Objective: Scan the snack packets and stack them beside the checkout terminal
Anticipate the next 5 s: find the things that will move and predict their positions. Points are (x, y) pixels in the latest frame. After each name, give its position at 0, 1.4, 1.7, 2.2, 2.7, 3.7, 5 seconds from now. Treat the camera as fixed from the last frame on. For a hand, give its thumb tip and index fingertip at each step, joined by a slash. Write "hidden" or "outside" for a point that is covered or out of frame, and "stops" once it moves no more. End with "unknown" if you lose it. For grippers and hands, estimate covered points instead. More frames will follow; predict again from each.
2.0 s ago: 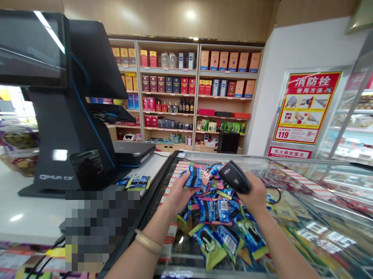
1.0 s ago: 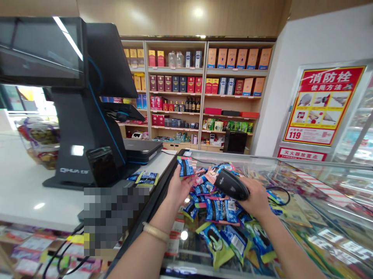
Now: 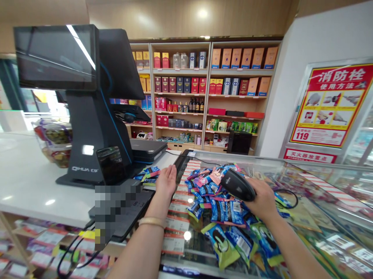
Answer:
black handheld barcode scanner: (238, 185) (237, 184) (230, 188) (228, 190) (233, 189) (237, 185) (231, 187)
blue snack packet with pink ends: hidden (193, 167) (196, 168) (199, 169) (148, 168) (140, 193) (140, 193)
blue snack packet with pink ends: hidden hidden hidden hidden hidden (210, 177) (204, 170)
left hand: (167, 169)/(167, 164) (188, 168)/(192, 169) (193, 170)/(197, 169) (196, 171)/(202, 171) (163, 163)/(160, 163) (208, 182)/(212, 174) (203, 176)/(203, 182)
right hand: (242, 191)/(239, 183) (242, 190)/(239, 182) (239, 194)/(233, 185) (236, 196)/(230, 189) (241, 195)/(235, 186) (243, 190)/(240, 183) (242, 194)/(234, 186)

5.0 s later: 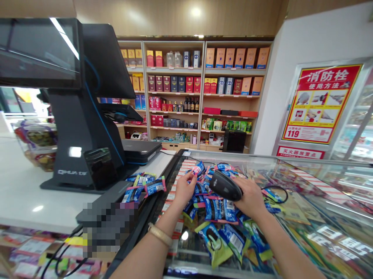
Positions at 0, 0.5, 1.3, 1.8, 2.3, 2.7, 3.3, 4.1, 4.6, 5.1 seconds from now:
blue snack packet with pink ends: (198, 170) (170, 162) (144, 181) stops
blue snack packet with pink ends: hidden hidden (196, 179) (198, 180) (196, 177) (196, 176) (179, 174) (158, 171) stops
blue snack packet with pink ends: hidden hidden hidden hidden hidden hidden hidden (207, 182) (205, 184) (199, 181)
left hand: (197, 175)/(197, 181) (173, 166)/(175, 168) (198, 182)/(193, 177) (197, 179)/(191, 168) (194, 172)/(190, 168) (192, 171)/(188, 168) (148, 166)/(151, 164) (206, 187)/(206, 174) (204, 192)/(210, 178) (203, 186)/(201, 178)

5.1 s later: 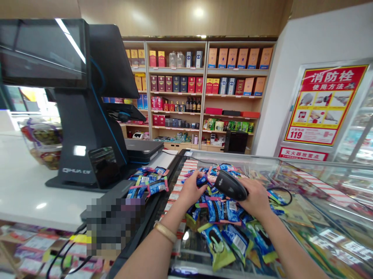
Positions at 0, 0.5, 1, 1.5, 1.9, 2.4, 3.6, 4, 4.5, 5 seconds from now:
blue snack packet with pink ends: (202, 181) (197, 178) (198, 179) (145, 169) (134, 174) stops
blue snack packet with pink ends: hidden hidden hidden hidden hidden (200, 189) (189, 167) (144, 170) (107, 193) (107, 193)
blue snack packet with green ends: hidden hidden hidden (193, 210) (193, 210) (193, 210) (193, 210) (193, 210) (193, 210) (201, 188)
left hand: (205, 186)/(204, 179) (195, 171)/(196, 172) (197, 172)/(197, 172) (150, 165)/(151, 166) (195, 178)/(189, 181) (201, 195)/(196, 183) (190, 168)/(186, 170) (153, 165)/(152, 166) (200, 198)/(194, 194) (195, 197)/(193, 188)

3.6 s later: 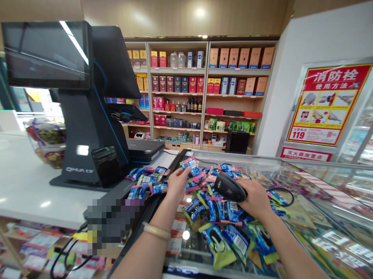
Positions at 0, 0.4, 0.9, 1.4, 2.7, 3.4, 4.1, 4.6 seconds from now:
blue snack packet with pink ends: (190, 167) (144, 170) (107, 193) stops
blue snack packet with green ends: (195, 208) (195, 208) (195, 208) (201, 188) (200, 179) (138, 177) (141, 180) (141, 180)
left hand: (191, 167)/(187, 170) (154, 165)/(154, 165) (201, 198)/(195, 193) (196, 197)/(194, 187) (200, 174)/(194, 169) (145, 166)/(148, 163) (193, 186)/(188, 178) (197, 183)/(190, 171)

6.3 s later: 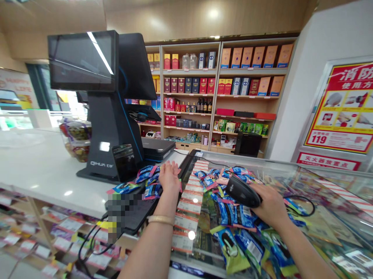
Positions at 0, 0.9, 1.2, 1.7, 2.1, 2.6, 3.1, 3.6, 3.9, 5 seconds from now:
black handheld barcode scanner: (243, 192) (242, 190) (241, 191) (241, 190) (241, 190) (243, 192) (246, 191) (251, 185) (251, 185) (244, 190)
blue snack packet with pink ends: (209, 182) (209, 183) (210, 183) (216, 178) (216, 178) (174, 164) hidden hidden hidden hidden
blue snack packet with pink ends: hidden (225, 212) (225, 212) (225, 212) (225, 212) (225, 212) (225, 212) (225, 212) (224, 210) (216, 181)
left hand: (169, 163)/(166, 161) (209, 193)/(205, 180) (209, 190)/(208, 179) (213, 182)/(210, 167) (214, 181)/(210, 170) (176, 161)/(171, 162) (174, 161)/(169, 159) (228, 204)/(218, 202) (226, 214)/(220, 203) (215, 179)/(214, 173)
right hand: (253, 199)/(245, 190) (251, 197)/(243, 189) (252, 198)/(242, 188) (250, 197)/(243, 189) (250, 197)/(244, 189) (253, 198)/(244, 190) (253, 197)/(247, 188) (259, 192)/(254, 183) (258, 192)/(254, 183) (249, 198)/(245, 187)

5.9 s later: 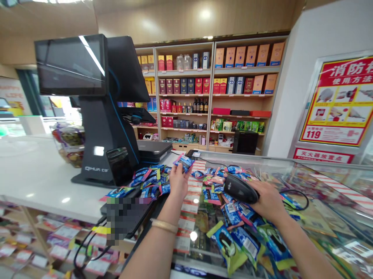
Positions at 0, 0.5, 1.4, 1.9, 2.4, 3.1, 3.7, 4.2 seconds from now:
blue snack packet with pink ends: (184, 163) (157, 169) stops
blue snack packet with pink ends: (211, 195) (211, 195) (210, 193) (208, 189) (212, 179) (208, 177) hidden hidden
left hand: (181, 162)/(180, 163) (166, 165)/(166, 165) (213, 194)/(205, 187) (209, 197)/(207, 182) (211, 182)/(208, 173) (211, 177)/(208, 173) (172, 161)/(169, 161) (219, 202)/(224, 197)

